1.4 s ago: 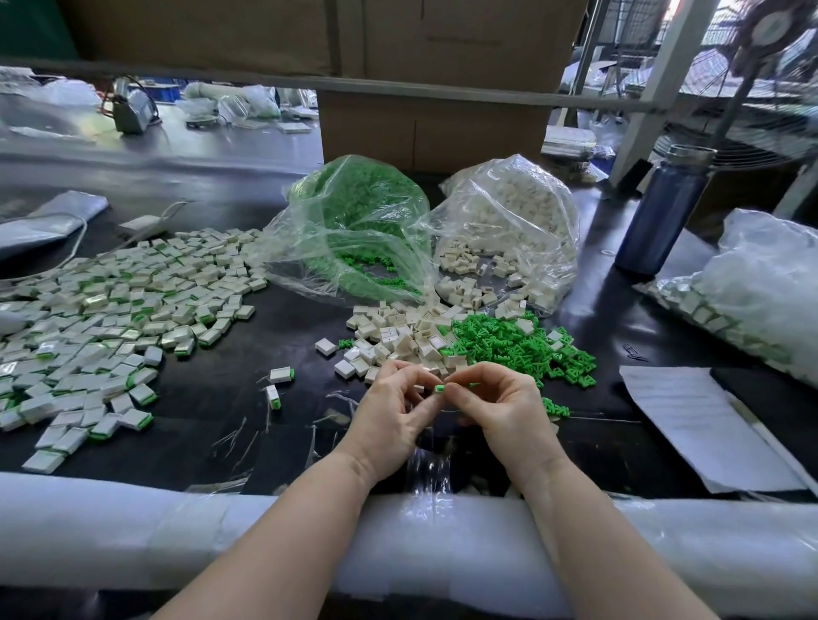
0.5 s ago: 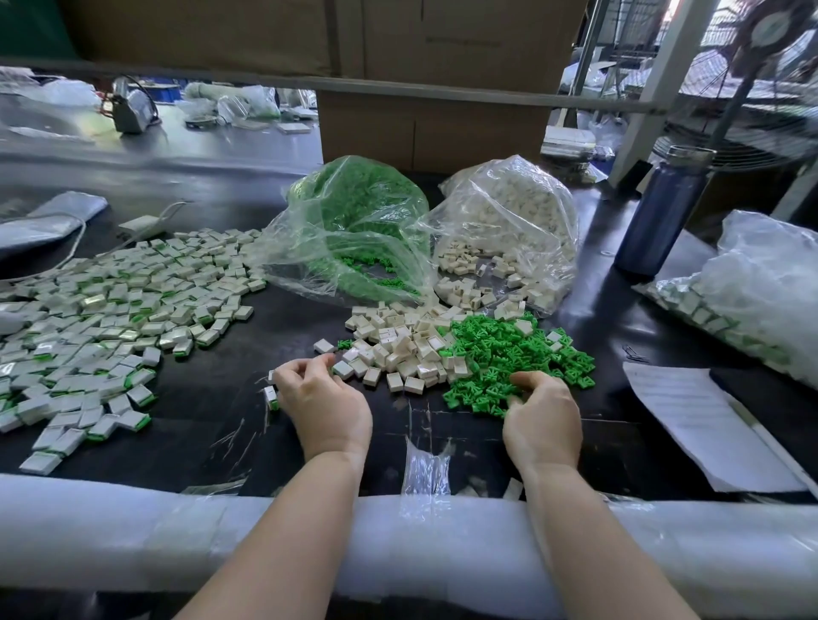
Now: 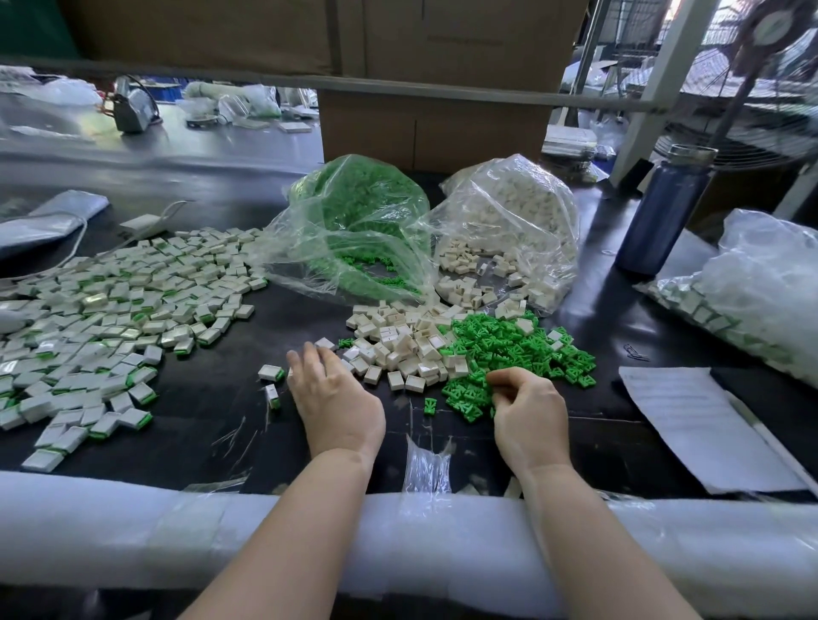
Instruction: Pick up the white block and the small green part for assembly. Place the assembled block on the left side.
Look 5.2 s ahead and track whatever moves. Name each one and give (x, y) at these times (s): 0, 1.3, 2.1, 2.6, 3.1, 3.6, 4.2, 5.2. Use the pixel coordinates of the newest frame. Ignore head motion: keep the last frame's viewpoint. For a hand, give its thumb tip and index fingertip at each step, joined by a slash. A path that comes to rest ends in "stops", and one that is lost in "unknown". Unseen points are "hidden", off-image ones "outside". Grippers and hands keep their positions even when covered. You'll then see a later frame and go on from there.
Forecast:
white block: hidden hidden (439, 381) (445, 376) (426, 366) (433, 372) (443, 381) (448, 402)
left hand: (335, 384)/(310, 339) (391, 385)/(397, 372) (446, 377)/(452, 372) (446, 376)/(447, 372) (429, 365)/(432, 354) (430, 368)/(436, 362) (440, 378)/(443, 372) (444, 395)/(457, 394)
right hand: (500, 386)/(484, 372) (448, 392)/(444, 380) (461, 381)/(461, 377) (458, 374)/(459, 373) (454, 385)/(456, 388) (449, 385)/(451, 384) (452, 380)/(455, 380) (447, 401)/(460, 392)

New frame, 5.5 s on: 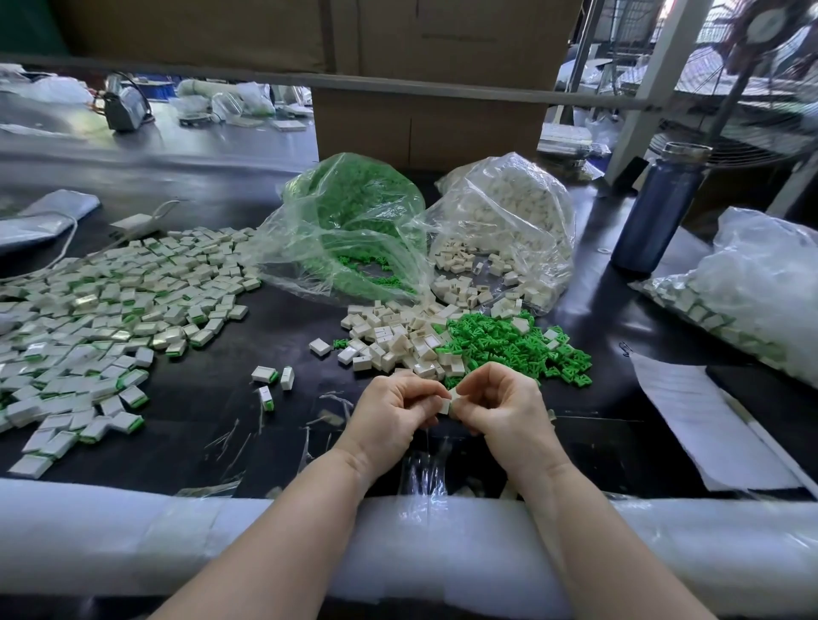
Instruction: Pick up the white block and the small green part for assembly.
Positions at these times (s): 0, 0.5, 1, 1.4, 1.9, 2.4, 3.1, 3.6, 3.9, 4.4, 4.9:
white block: (445, 405) (444, 398) (442, 384) (442, 399) (447, 400) (446, 400) (444, 387) (435, 389) hidden hidden hidden
small green part: hidden hidden (449, 382) (447, 398) (450, 405) (449, 403) (448, 381) (440, 387) hidden hidden hidden
left hand: (442, 398)/(455, 397) (442, 388)/(453, 386) (441, 381)/(448, 379) (440, 390)/(449, 390) (446, 394)/(451, 389) (444, 395)/(452, 391) (447, 388)/(453, 380) (440, 390)/(446, 388) (456, 393)/(459, 386) (457, 399)/(464, 392) (456, 406)/(465, 395)
right hand: (442, 405)/(456, 396) (444, 392)/(455, 385) (451, 383)/(452, 385) (445, 391)/(446, 400) (449, 394)/(451, 406) (445, 396)/(448, 406) (445, 384)/(446, 386) (445, 383)/(441, 383) (442, 373)/(423, 389) (437, 385)/(424, 390) (439, 388)/(428, 395)

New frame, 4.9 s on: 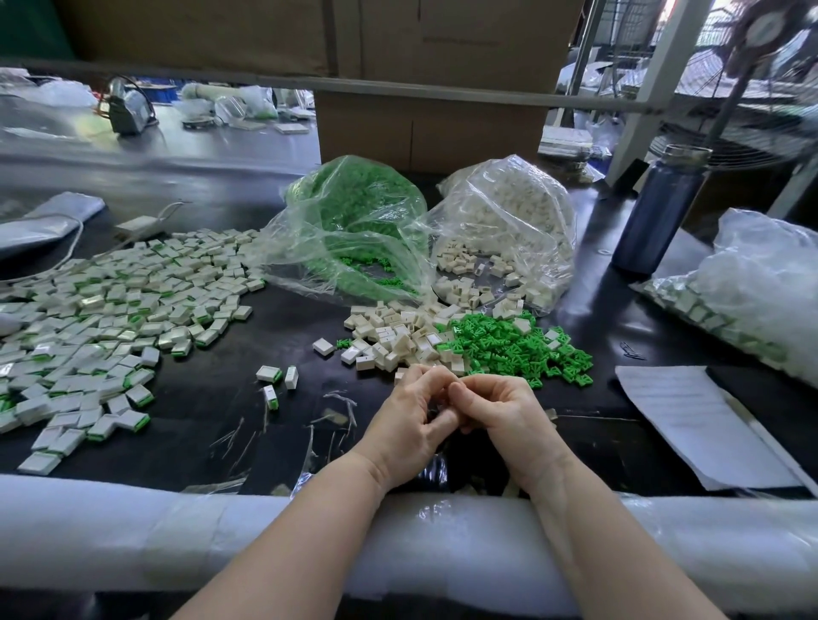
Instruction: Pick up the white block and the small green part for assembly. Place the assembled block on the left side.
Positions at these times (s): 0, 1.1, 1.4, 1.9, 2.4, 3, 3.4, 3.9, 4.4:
white block: hidden hidden hidden (448, 387) (361, 370) (342, 379) (329, 385) stops
small green part: hidden hidden hidden (451, 384) (406, 387) (356, 391) (325, 393) stops
white block: hidden hidden hidden hidden (443, 399) (443, 399) (443, 399) (443, 403) (431, 384)
left hand: (459, 405)/(467, 394) (458, 407)/(466, 396) (455, 400)/(467, 390) (457, 388)/(455, 384) (355, 366)/(370, 350) (320, 392)/(331, 362) (415, 379)/(418, 370) (451, 399)/(442, 382) (433, 388)/(441, 379)
right hand: (442, 387)/(431, 394) (443, 390)/(434, 396) (445, 383)/(431, 392) (451, 382)/(456, 385) (471, 378)/(473, 378) (477, 393)/(469, 388) (474, 401)/(461, 397) (456, 385)/(456, 385) (455, 378)/(456, 378)

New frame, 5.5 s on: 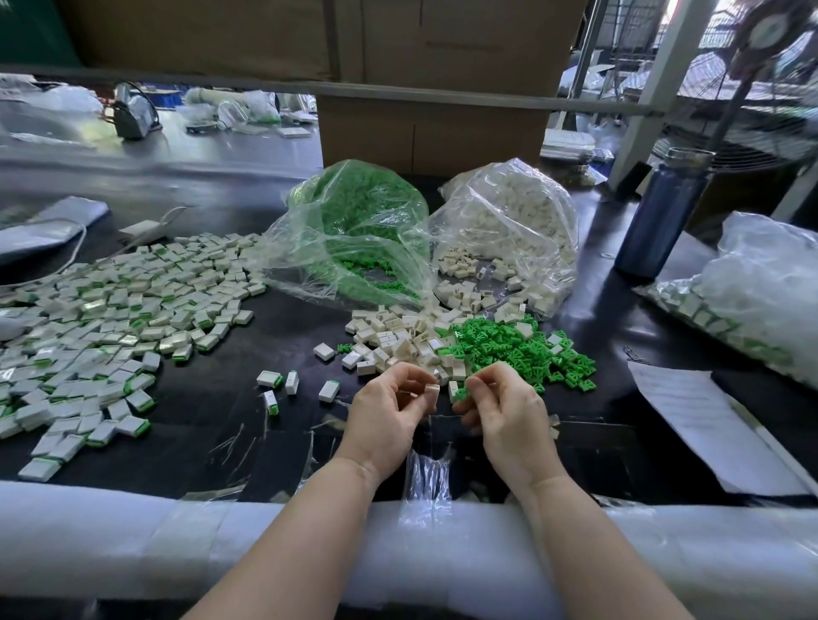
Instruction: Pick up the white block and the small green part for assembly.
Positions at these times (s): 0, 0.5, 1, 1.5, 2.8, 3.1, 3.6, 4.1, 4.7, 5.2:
white block: (431, 395) (442, 400) (446, 402) (446, 405) (439, 402) (448, 396) (449, 403) (451, 395) hidden hidden
left hand: (436, 392)/(440, 385) (448, 401)/(451, 391) (452, 403)/(452, 394) (445, 402)/(455, 398) (437, 384)/(448, 388) (452, 396)/(454, 391) (452, 403)/(456, 399) (456, 395)/(459, 392) (452, 392)/(458, 387) (445, 405)/(461, 393)
right hand: (467, 378)/(463, 391) (457, 387)/(465, 381) (451, 392)/(458, 394) (448, 403)/(457, 395) (451, 391)/(448, 386) (455, 385)/(454, 388) (452, 391)/(453, 405) (445, 391)/(451, 399) (444, 384)/(431, 398) (440, 396)/(430, 390)

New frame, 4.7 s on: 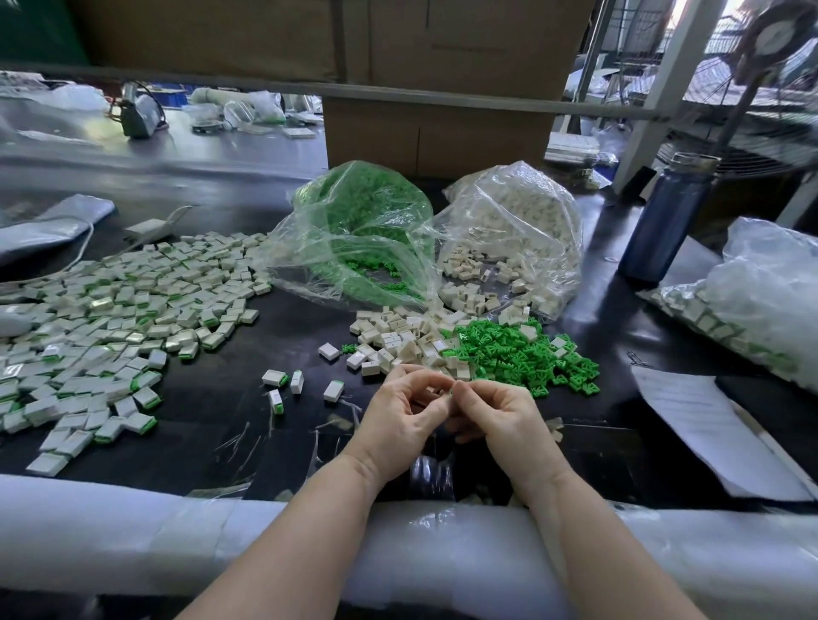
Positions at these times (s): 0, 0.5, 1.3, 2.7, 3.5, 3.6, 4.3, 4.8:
left hand: (457, 393)/(463, 389) (449, 406)/(465, 394) (463, 403)/(468, 396) (457, 412)/(467, 404) (458, 414)/(466, 407) (459, 414)/(467, 407) (461, 417)/(469, 409) (457, 397)/(463, 392)
right hand: (449, 385)/(436, 399) (445, 397)/(435, 391) (444, 390)/(430, 395) (448, 398)/(432, 403) (446, 399)/(433, 406) (447, 399)/(433, 406) (446, 399)/(436, 407) (454, 393)/(454, 391)

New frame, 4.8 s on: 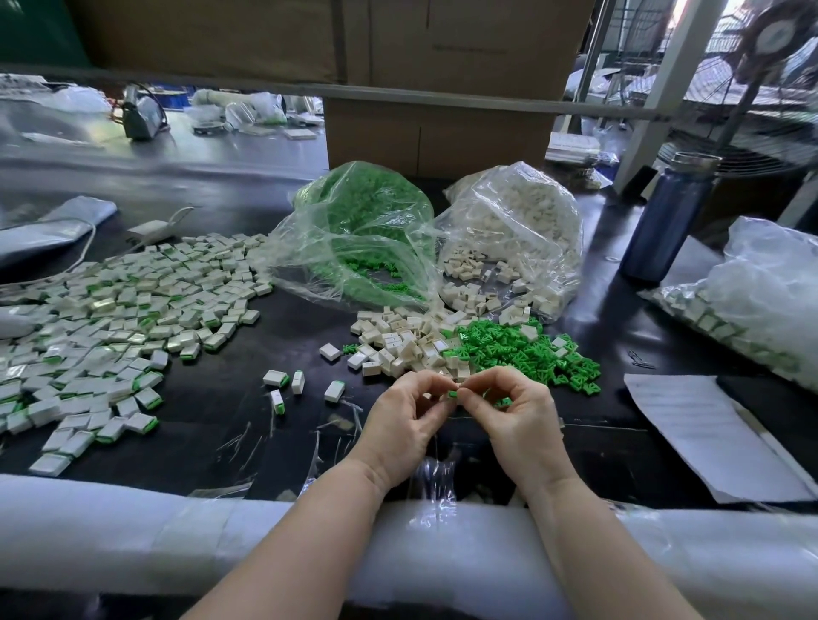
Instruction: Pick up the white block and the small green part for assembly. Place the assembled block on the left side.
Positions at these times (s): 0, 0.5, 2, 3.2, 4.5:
white block: (447, 396) (392, 372) (343, 384) stops
small green part: (452, 394) (398, 373) (342, 393) stops
white block: hidden (424, 395) (421, 402) (448, 398) (451, 421)
small green part: hidden hidden (474, 394) (456, 397) hidden
left hand: (458, 397)/(463, 392) (394, 368)/(405, 353) (431, 389)/(434, 378) (447, 395)/(453, 388) (453, 413)/(464, 410)
right hand: (455, 394)/(455, 391) (485, 378)/(487, 382) (469, 397)/(471, 388) (453, 397)/(454, 398) (451, 424)/(464, 413)

